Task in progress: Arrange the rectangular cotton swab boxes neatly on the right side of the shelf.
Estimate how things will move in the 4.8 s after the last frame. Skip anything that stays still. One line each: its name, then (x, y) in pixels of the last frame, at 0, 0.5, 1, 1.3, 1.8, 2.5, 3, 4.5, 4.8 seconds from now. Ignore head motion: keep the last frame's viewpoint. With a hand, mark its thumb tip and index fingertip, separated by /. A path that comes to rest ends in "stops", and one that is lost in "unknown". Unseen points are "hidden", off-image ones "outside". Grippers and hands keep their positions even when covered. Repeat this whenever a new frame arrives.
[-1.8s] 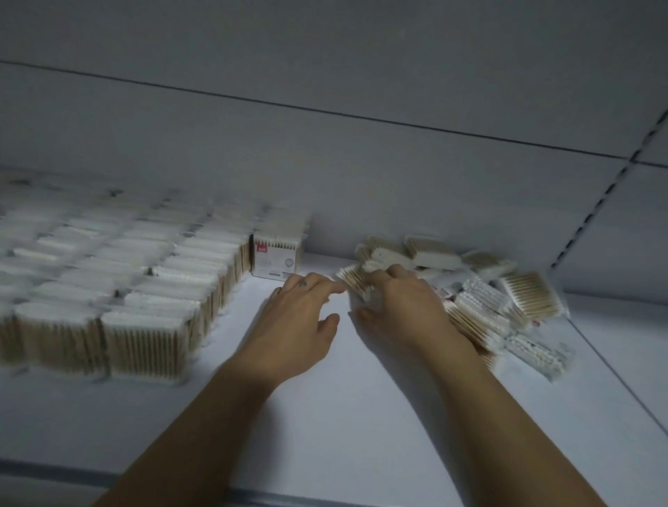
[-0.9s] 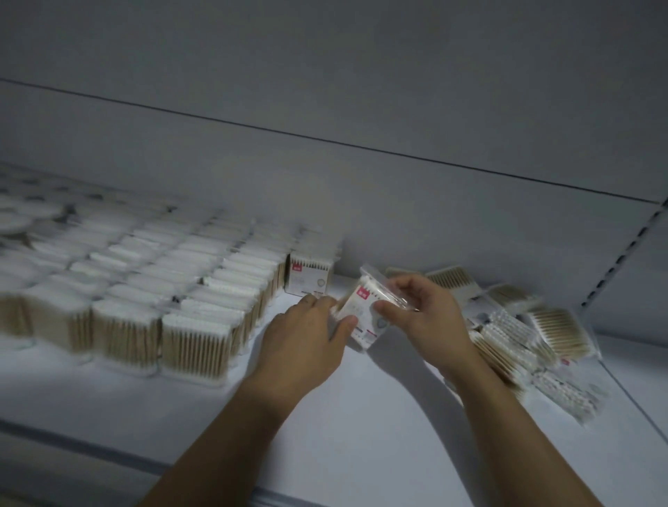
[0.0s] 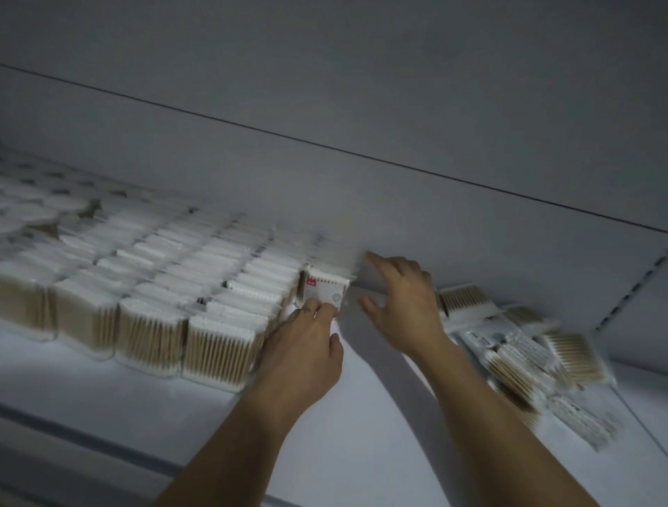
cotton swab pack: (418, 304) (408, 312) (397, 317) (398, 321) (396, 326) (374, 322) (354, 326) (312, 295) (312, 295)
cotton swab pack: hidden hidden hidden hidden hidden hidden hidden (391, 314) (370, 332)
left hand: (335, 329)/(339, 309) (354, 342)/(359, 323) (356, 345)/(361, 329) (357, 344)/(362, 330) (358, 340)/(360, 320) (352, 322)/(355, 315) (330, 341)/(331, 320) (362, 339)/(362, 311) (366, 333)/(349, 319)
right hand: (361, 301)/(369, 262) (402, 334)/(401, 314) (389, 338)/(394, 310) (391, 343)/(398, 322) (391, 322)/(391, 315) (380, 313)/(384, 300) (367, 321)/(369, 310) (389, 315)/(389, 316) (372, 323)/(372, 314)

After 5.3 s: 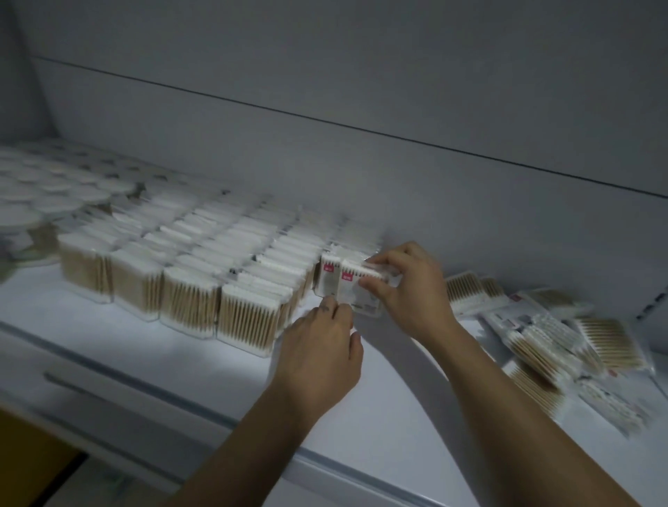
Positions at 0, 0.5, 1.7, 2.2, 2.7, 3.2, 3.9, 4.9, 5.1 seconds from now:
cotton swab pack: (362, 286) (338, 283) (339, 285) (339, 285) (339, 285) (339, 285) hidden hidden hidden
cotton swab pack: (464, 291) (464, 291) (466, 295) (480, 290) (444, 296) (396, 319) (337, 295) (342, 299) (342, 299)
left hand: (357, 324)/(350, 316) (342, 325)/(338, 277) (453, 312)/(452, 291) (472, 263)/(477, 260) (428, 277)/(427, 265) (355, 327)/(349, 326) (334, 329)/(335, 288) (491, 324)/(478, 293) (483, 312)/(472, 294)
right hand: (361, 277)/(367, 260) (344, 288)/(347, 263) (487, 329)/(478, 303) (499, 283)/(500, 265) (458, 291)/(466, 277) (410, 311)/(420, 301) (351, 294)/(351, 276) (548, 314)/(542, 314) (545, 319)/(539, 313)

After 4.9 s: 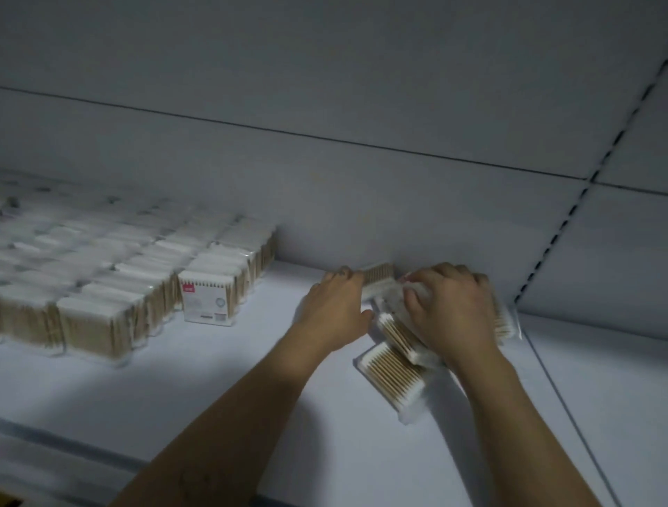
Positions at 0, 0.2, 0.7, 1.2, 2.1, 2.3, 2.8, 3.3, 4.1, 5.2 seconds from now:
cotton swab pack: (376, 280) (373, 280) (346, 295) (351, 306) (208, 304) (210, 305) (203, 306) (193, 305) stops
cotton swab pack: (424, 314) (424, 314) (424, 314) (424, 314) (424, 314) (424, 314) (424, 314) (439, 311) (443, 321) (398, 338)
left hand: (372, 308)/(364, 278) (370, 297)/(363, 280) (341, 259)/(353, 265) (345, 294)/(344, 273) (190, 349)/(188, 333) (196, 346)/(192, 303) (197, 350)/(202, 328) (396, 360)/(388, 317) (433, 368)/(418, 302) (384, 350)/(382, 331)
right hand: (413, 293)/(414, 293) (404, 299)/(409, 293) (380, 304)/(394, 256) (375, 302)/(390, 300) (203, 294)/(206, 290) (205, 303)/(207, 286) (213, 315)/(228, 250) (415, 308)/(412, 287) (466, 299)/(469, 272) (415, 338)/(425, 313)

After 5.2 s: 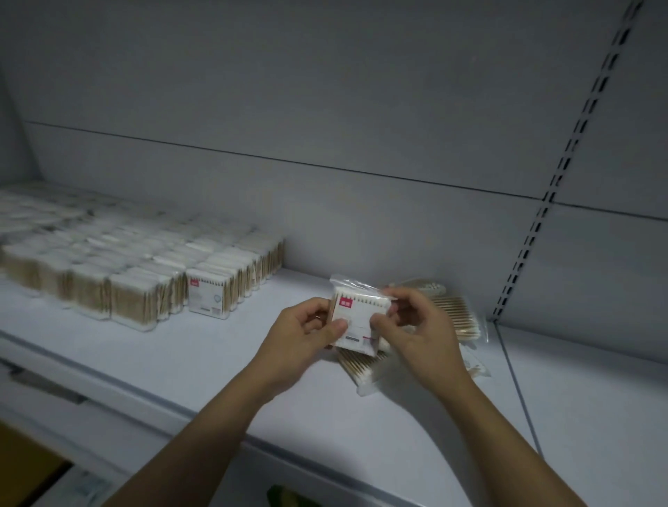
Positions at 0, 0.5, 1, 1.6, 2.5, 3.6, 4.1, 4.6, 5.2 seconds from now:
cotton swab pack: (358, 317) (269, 325) (206, 312) (194, 297) (197, 298) (197, 298) (197, 298) (197, 298) hidden
cotton swab pack: (390, 322) (390, 322) (390, 322) (390, 322) (389, 318) (349, 316) (298, 323) (205, 314) (170, 303)
left hand: (345, 325)/(348, 313) (254, 325)/(251, 302) (151, 300)/(153, 277) (142, 286)/(152, 269) (361, 335)/(360, 305) (357, 345)/(336, 293) (303, 330)/(288, 304) (176, 313)/(178, 295) (139, 307)/(147, 277)
right hand: (372, 318)/(378, 295) (284, 314)/(286, 297) (219, 297)/(216, 290) (207, 288)/(210, 288) (376, 313)/(382, 295) (371, 303)/(368, 293) (315, 303)/(313, 296) (222, 305)/(224, 295) (188, 304)/(192, 291)

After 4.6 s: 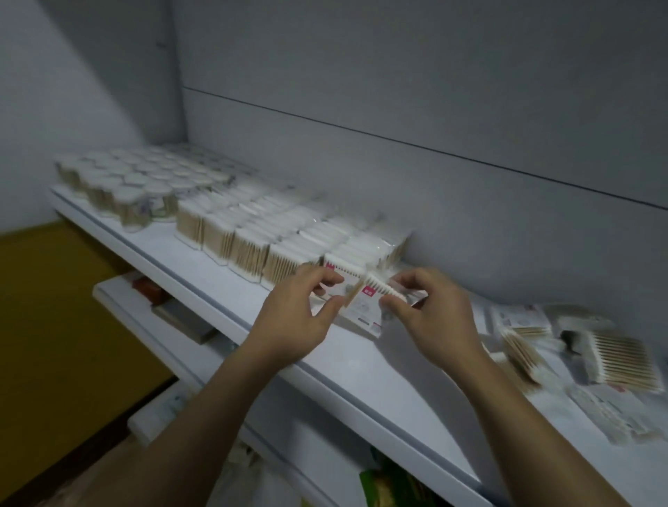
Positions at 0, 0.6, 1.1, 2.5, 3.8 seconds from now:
cotton swab pack: (373, 304) (321, 282) (325, 280) (360, 296) hidden
cotton swab pack: (525, 358) (525, 358) (525, 358) (532, 360) (335, 287)
left hand: (342, 296)/(343, 279) (293, 280)/(302, 253) (319, 274)/(326, 245) (526, 365)/(506, 335) (312, 299)/(310, 278)
right hand: (383, 297)/(388, 288) (333, 286)/(340, 274) (339, 291)/(356, 256) (566, 354)/(569, 342) (343, 276)/(341, 252)

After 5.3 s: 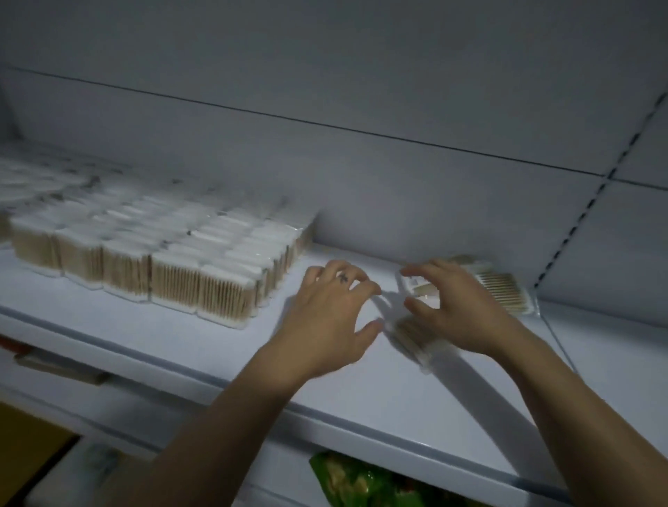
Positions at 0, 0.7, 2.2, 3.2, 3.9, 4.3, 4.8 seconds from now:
cotton swab pack: (415, 338) (428, 310) (333, 226) (344, 228) stops
cotton swab pack: (417, 284) (417, 284) hidden (422, 282) (419, 271) (422, 265) (430, 264)
left hand: (386, 317)/(382, 283) (427, 305)/(422, 312) (341, 261)/(336, 265) (431, 299)/(428, 260) (412, 255)/(415, 260) (420, 257)/(422, 256) (436, 276)/(428, 256)
right hand: (402, 298)/(398, 268) (448, 306)/(451, 297) (342, 223)/(342, 218) (444, 295)/(441, 277) (445, 288)/(449, 259) (455, 278)/(458, 255) (445, 244)/(445, 236)

